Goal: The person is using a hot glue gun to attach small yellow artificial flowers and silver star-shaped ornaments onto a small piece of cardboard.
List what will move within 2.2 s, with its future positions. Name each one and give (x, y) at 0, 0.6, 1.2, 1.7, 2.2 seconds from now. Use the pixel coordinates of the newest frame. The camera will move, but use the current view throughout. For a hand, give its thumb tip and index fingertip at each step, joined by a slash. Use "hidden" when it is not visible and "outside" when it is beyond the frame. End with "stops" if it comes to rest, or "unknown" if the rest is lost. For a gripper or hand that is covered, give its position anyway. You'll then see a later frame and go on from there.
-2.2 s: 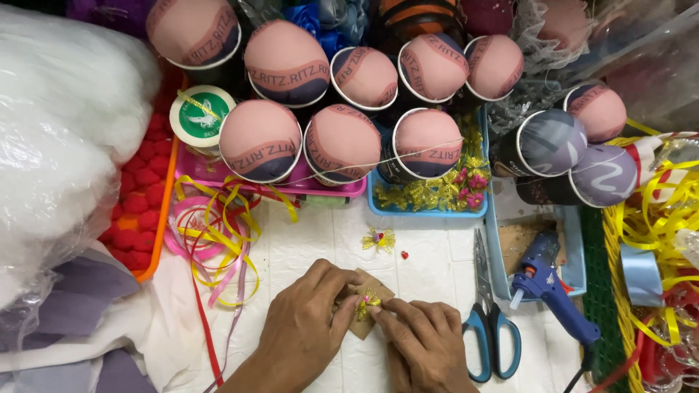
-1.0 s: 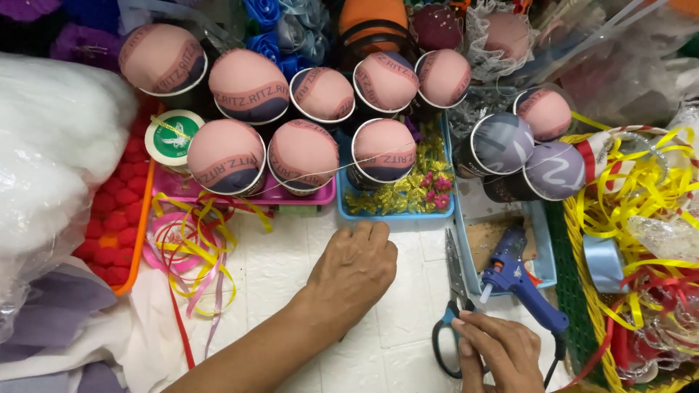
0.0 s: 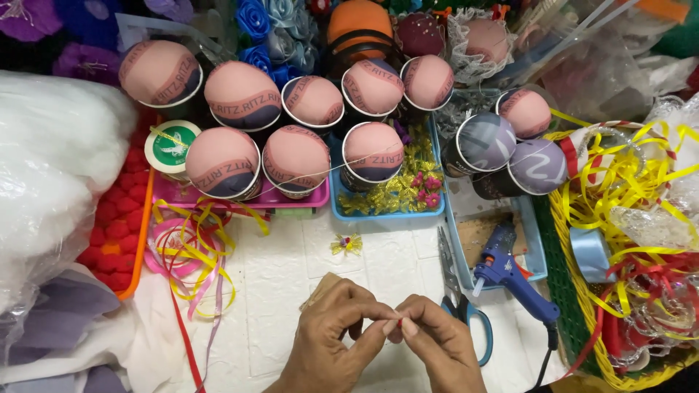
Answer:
blue hot glue gun: (509, 270) (509, 270) (504, 267) (506, 267) (525, 336)
tiny red flower bead: (395, 322) (391, 327) (384, 314) (376, 302) (374, 302)
left hand: (396, 321)/(399, 317) (387, 324)/(382, 322) (376, 317)/(375, 323) (368, 302)/(368, 310) (365, 299)/(368, 309)
right hand: (404, 318)/(392, 330) (399, 321)/(395, 346) (507, 297)/(517, 276) (522, 301)/(528, 265) (531, 329)/(536, 335)

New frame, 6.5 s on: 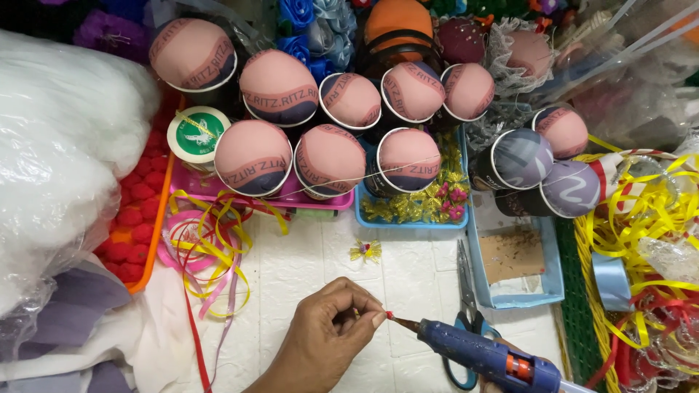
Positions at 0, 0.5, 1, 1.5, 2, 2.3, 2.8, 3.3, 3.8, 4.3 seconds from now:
blue hot glue gun: hidden hidden (482, 368) (529, 292) stops
tiny red flower bead: (389, 316) (393, 317) (391, 315) (360, 295) hidden hidden hidden hidden hidden hidden
left hand: (382, 313)/(382, 322) (384, 315)/(385, 323) (383, 313)/(384, 319) (352, 297)/(355, 298) (363, 315)/(350, 319) (340, 312)/(346, 321) (345, 311)/(346, 320) (349, 314)/(346, 321) (357, 324)/(348, 331) (339, 306)/(346, 307)

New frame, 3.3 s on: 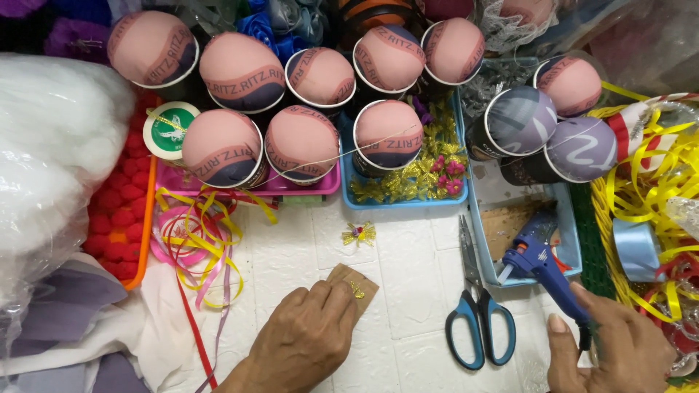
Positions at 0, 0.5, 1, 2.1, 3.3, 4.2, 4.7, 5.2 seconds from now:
left hand: (341, 300)/(341, 307) (349, 309)/(343, 317) (332, 292)/(340, 293) (346, 296)/(333, 298) (342, 304)/(340, 291) (341, 298)/(337, 293) (340, 296)/(337, 291) (337, 286)/(329, 294)
right hand: (554, 315)/(582, 284) (551, 316)/(572, 287) (498, 333)/(512, 294) (375, 322)/(353, 293) (369, 312)/(349, 293) (372, 308)/(352, 285) (371, 307)/(352, 286) (366, 309)/(349, 288)

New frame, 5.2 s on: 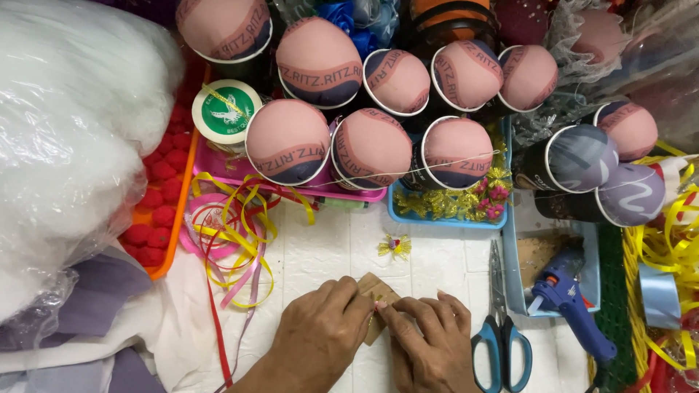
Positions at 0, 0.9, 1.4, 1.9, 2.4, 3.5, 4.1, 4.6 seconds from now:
yellow bow flower with purple center: (394, 247) (394, 247) (394, 247) (395, 243) (429, 311) (427, 298) (424, 267) (424, 267)
left hand: (373, 301)/(361, 307) (360, 310)/(360, 317) (386, 316)/(374, 301) (395, 253)/(391, 231) (423, 321)/(425, 307) (418, 308)/(416, 275) (352, 300)/(357, 294) (358, 308)/(359, 301)
right hand: (397, 327)/(382, 303) (395, 327)/(380, 306) (398, 324)/(386, 313) (410, 330)/(398, 319) (446, 313)/(435, 308) (438, 308)/(432, 313) (443, 296)/(451, 272) (406, 338)/(389, 317)

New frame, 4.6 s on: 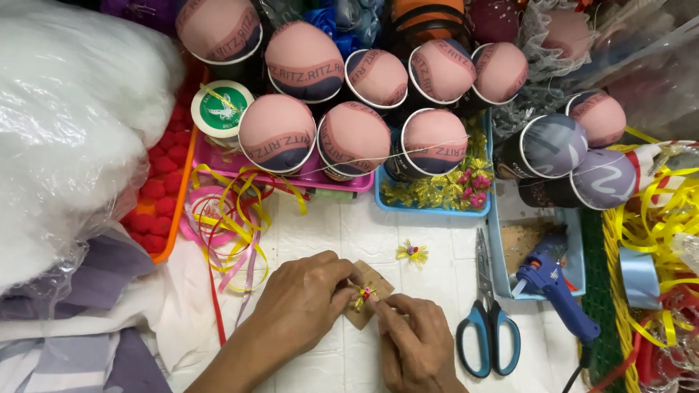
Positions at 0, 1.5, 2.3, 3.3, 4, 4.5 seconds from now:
left hand: (348, 292)/(350, 286) (352, 307)/(355, 287) (347, 309)/(356, 286) (359, 307)/(354, 286) stops
right hand: (394, 318)/(376, 297) (390, 319)/(374, 295) (386, 323)/(370, 295) (374, 319)/(367, 289) (381, 317)/(369, 291) (385, 318)/(368, 291)

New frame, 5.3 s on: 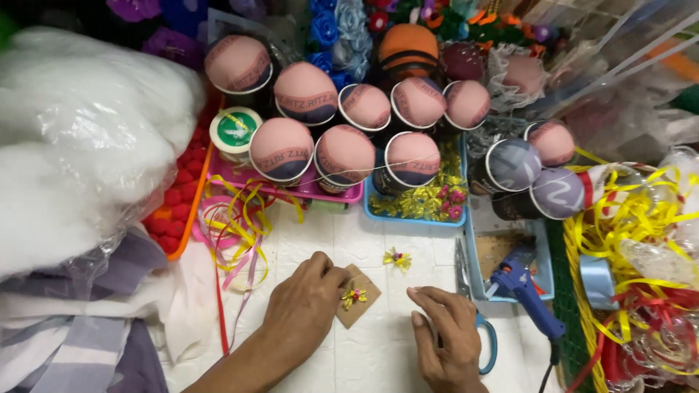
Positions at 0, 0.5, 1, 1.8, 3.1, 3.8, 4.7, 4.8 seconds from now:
small brown cardboard square: (356, 296) (388, 264) (382, 289) (338, 320) (364, 314) (364, 314) hidden hidden
tiny red flower bead: (354, 296) (382, 265) (373, 290) hidden hidden hidden hidden hidden
yellow bow flower with purple center: (396, 259) (396, 259) (396, 259) (396, 259) (396, 259) (427, 241) (440, 232) (440, 232)
yellow bow flower with pink center: (353, 297) (381, 267) (372, 292) hidden hidden hidden hidden hidden
left hand: (333, 292)/(343, 278) (365, 254)/(367, 260) (361, 279)/(354, 281) (389, 238)/(390, 239) (325, 83)/(317, 69) (421, 236)/(416, 242) (463, 294)/(449, 293) (439, 262)/(429, 258)
right hand: (419, 313)/(413, 289) (443, 313)/(438, 292) (402, 294)/(401, 251) (350, 338)/(342, 315) (324, 355)/(322, 327) (383, 369)/(364, 356) (483, 335)/(456, 307) (548, 304)/(510, 256)

